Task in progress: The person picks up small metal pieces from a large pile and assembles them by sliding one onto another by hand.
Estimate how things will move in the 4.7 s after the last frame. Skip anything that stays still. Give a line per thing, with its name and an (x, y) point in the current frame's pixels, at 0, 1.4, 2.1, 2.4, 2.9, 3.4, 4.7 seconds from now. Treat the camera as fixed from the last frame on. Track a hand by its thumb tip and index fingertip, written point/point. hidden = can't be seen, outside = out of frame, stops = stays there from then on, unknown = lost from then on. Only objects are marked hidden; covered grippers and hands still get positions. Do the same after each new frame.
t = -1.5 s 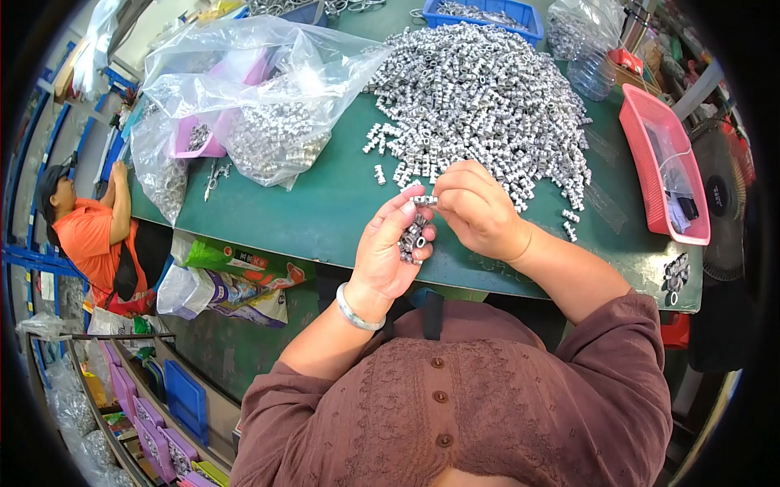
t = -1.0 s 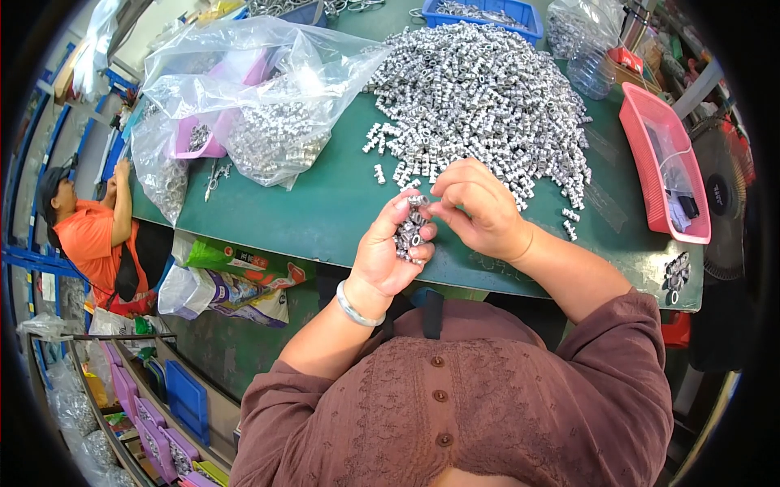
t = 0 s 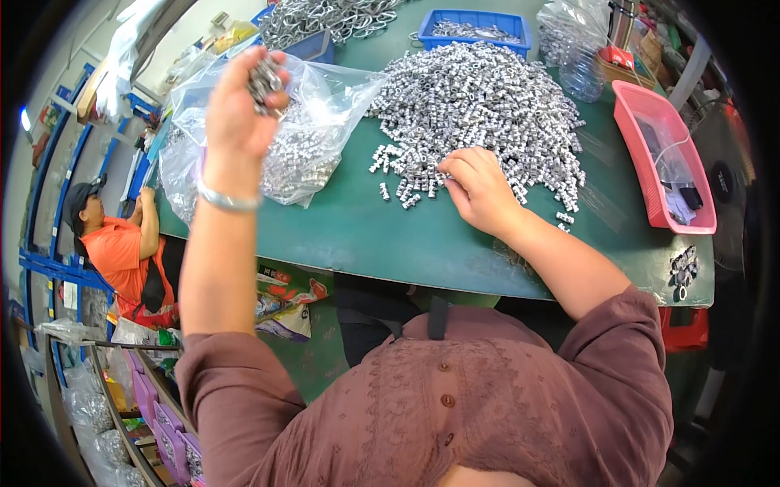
small silver metal piece: hidden (432, 208) (407, 203) (406, 233) (413, 236) hidden hidden
left hand: (252, 51)/(261, 51) (431, 219)/(426, 203) (393, 206)/(399, 200) (400, 212)/(410, 208) (415, 214)/(420, 208) (412, 204)/(419, 196) (409, 209)/(422, 209)
right hand: (451, 181)/(446, 171) (442, 197)/(421, 203) (458, 188)/(456, 171) (459, 193)/(459, 174) (459, 187)/(462, 180) (439, 207)/(437, 202) (457, 173)/(458, 169)

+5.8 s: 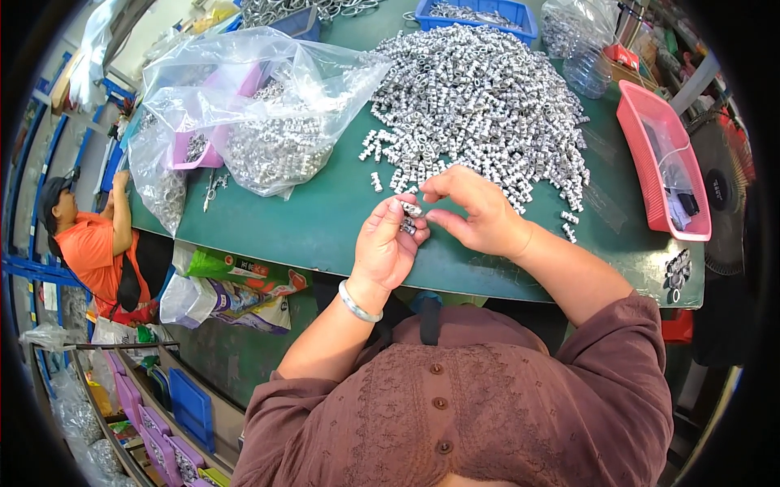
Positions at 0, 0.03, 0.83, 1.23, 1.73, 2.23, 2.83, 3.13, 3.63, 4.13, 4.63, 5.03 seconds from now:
small silver metal piece: hidden hidden hidden (446, 188) (437, 195) (437, 193) (418, 201) hidden hidden hidden hidden hidden
small silver metal piece: hidden hidden hidden hidden hidden hidden hidden hidden (441, 195) (436, 195) (438, 198) (418, 197)
left hand: (394, 203)/(409, 198) (392, 202)/(408, 199) (384, 200)/(404, 195) (384, 202)/(403, 195) (390, 202)/(408, 194) (426, 213)/(431, 203) (403, 194)/(416, 194) (407, 197)/(420, 196) (418, 195)/(427, 204) (421, 202)/(422, 197) (434, 210)/(425, 192) (404, 198)/(411, 193)
right hand: (438, 210)/(431, 192) (440, 205)/(433, 187) (475, 180)/(471, 173) (455, 182)/(451, 180) (449, 188)/(442, 185) (449, 188)/(439, 184) (470, 167)/(470, 160) (466, 167)/(467, 163) (445, 204)/(441, 188) stops

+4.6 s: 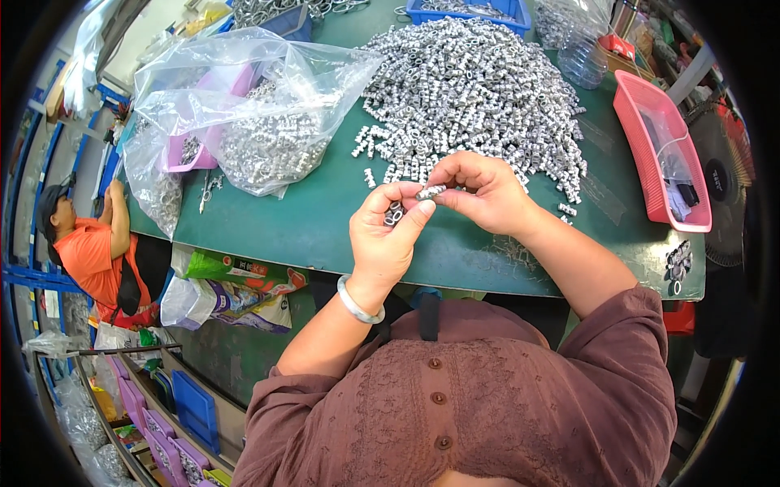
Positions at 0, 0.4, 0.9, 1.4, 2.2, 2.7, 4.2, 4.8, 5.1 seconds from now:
handful of small metal pieces: (394, 213) (400, 229) (398, 220) (406, 228) (399, 227) (400, 223) (404, 225) (398, 220) (399, 227)
small silver metal piece: (431, 192) (411, 192) hidden hidden hidden hidden hidden hidden hidden
small silver metal piece: hidden hidden hidden (437, 184) (409, 195) hidden hidden hidden hidden
left hand: (428, 205)/(419, 186) (397, 193)/(405, 189) (390, 196)/(399, 192) (408, 194)/(413, 193) (393, 192)/(400, 190) (396, 196)/(401, 191) (395, 189)/(404, 185) (387, 190)/(401, 188) (388, 194)/(405, 191)
right hand: (438, 198)/(434, 185) (437, 199)/(432, 180) (450, 179)/(455, 167) (447, 183)/(444, 178) (465, 173)/(469, 163) (458, 181)/(463, 171) (438, 199)/(441, 189) (439, 180)/(449, 169) (440, 176)/(449, 171)

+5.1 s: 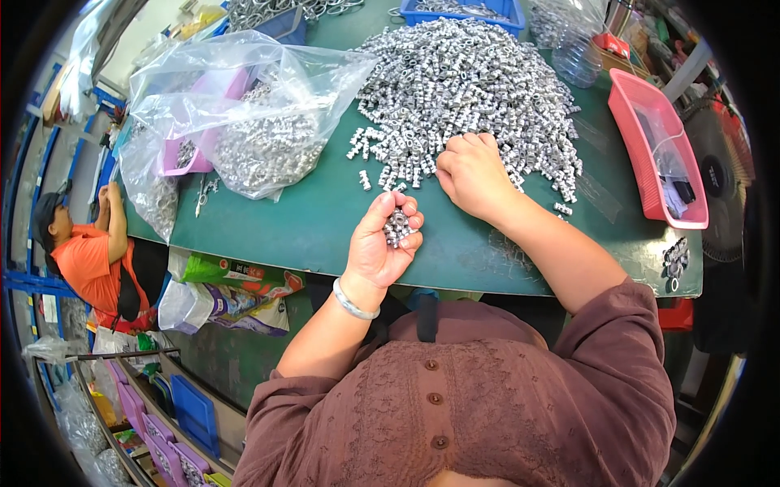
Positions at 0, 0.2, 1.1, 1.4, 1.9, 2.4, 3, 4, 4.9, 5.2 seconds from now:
handful of small metal pieces: (396, 228) (403, 228) (402, 235) (405, 235) (410, 232) (398, 229) (402, 230) (404, 226) (415, 225) (419, 227)
small silver metal piece: hidden hidden hidden (436, 178) (417, 199) (397, 202) hidden hidden hidden hidden
small silver metal piece: hidden hidden hidden hidden hidden hidden (419, 192) (407, 207) hidden hidden
left hand: (385, 196)/(401, 192) (393, 198)/(409, 194) (401, 211)/(407, 195) (406, 207)/(409, 191) (403, 201)/(408, 194) (386, 198)/(398, 198) (390, 203)/(402, 194) (393, 205)/(404, 194) (413, 198)/(417, 187) (416, 197)/(418, 190)
right hand: (436, 177)/(445, 171) (435, 175)/(444, 171) (449, 191)/(446, 181) (444, 182)/(441, 172) (433, 196)/(427, 185) (436, 198)/(442, 186) (434, 196)/(436, 188) (429, 199)/(432, 189) (440, 192)/(433, 186) (441, 185)/(437, 181)

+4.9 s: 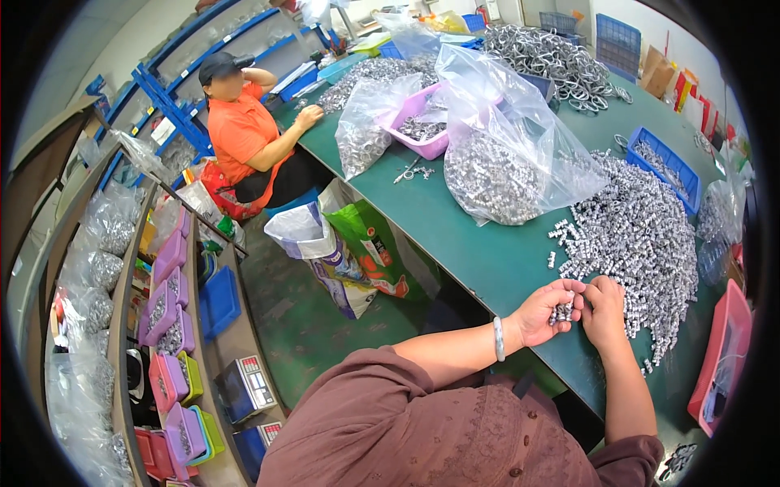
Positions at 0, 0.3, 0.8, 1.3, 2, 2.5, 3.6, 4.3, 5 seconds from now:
small silver metal piece: hidden hidden (589, 298) (591, 286) (596, 288) (581, 274) hidden hidden hidden
left hand: (573, 293)/(579, 287) (575, 293)/(578, 290) (582, 294)/(583, 292) (580, 280)/(584, 276) (592, 302)/(598, 278) (573, 266)/(580, 275) (531, 108)/(522, 98) (574, 283)/(584, 246) (562, 299)/(569, 277)
right hand: (584, 302)/(584, 294) (589, 297)/(589, 293) (597, 302)/(597, 302) (595, 300)/(597, 289) (602, 293)/(594, 287) (598, 294)/(600, 283) (591, 299)/(600, 286) (592, 298)/(604, 278) (593, 301)/(594, 290)

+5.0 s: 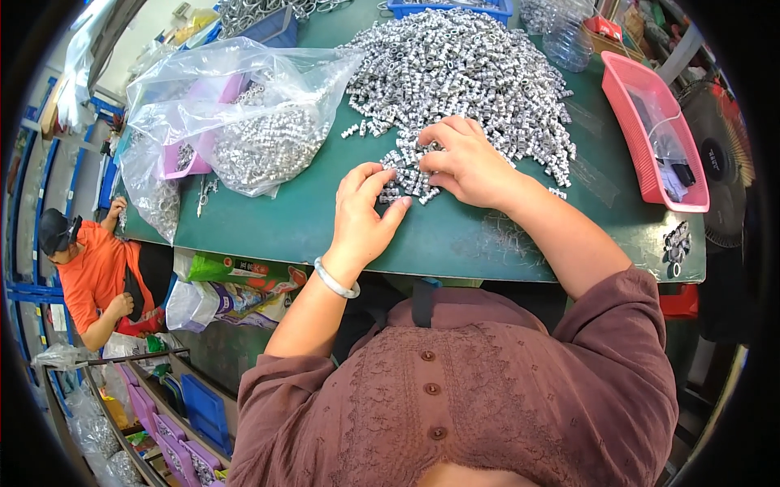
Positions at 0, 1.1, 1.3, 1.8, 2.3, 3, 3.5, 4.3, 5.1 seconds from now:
small silver metal piece: hidden (412, 189) (411, 190) (411, 190) (399, 190) (377, 219) (382, 222) (382, 218) (391, 217)
small silver metal piece: hidden hidden hidden hidden hidden hidden (406, 186) (385, 201) hidden
left hand: (401, 200)/(391, 174) (409, 201)/(406, 183) (409, 200)/(406, 183) (388, 194)/(401, 183) (381, 189)/(396, 181) (365, 191)/(382, 191) (374, 193)/(388, 190) (373, 189)/(390, 185) (388, 185)/(395, 179)
right hand: (437, 176)/(428, 167) (422, 194)/(420, 177) (422, 196)/(418, 177) (423, 196)/(415, 172) (422, 197)/(411, 171) (426, 180)/(419, 169) (427, 187)/(422, 178) (437, 168)/(433, 157) (424, 175)/(414, 173)

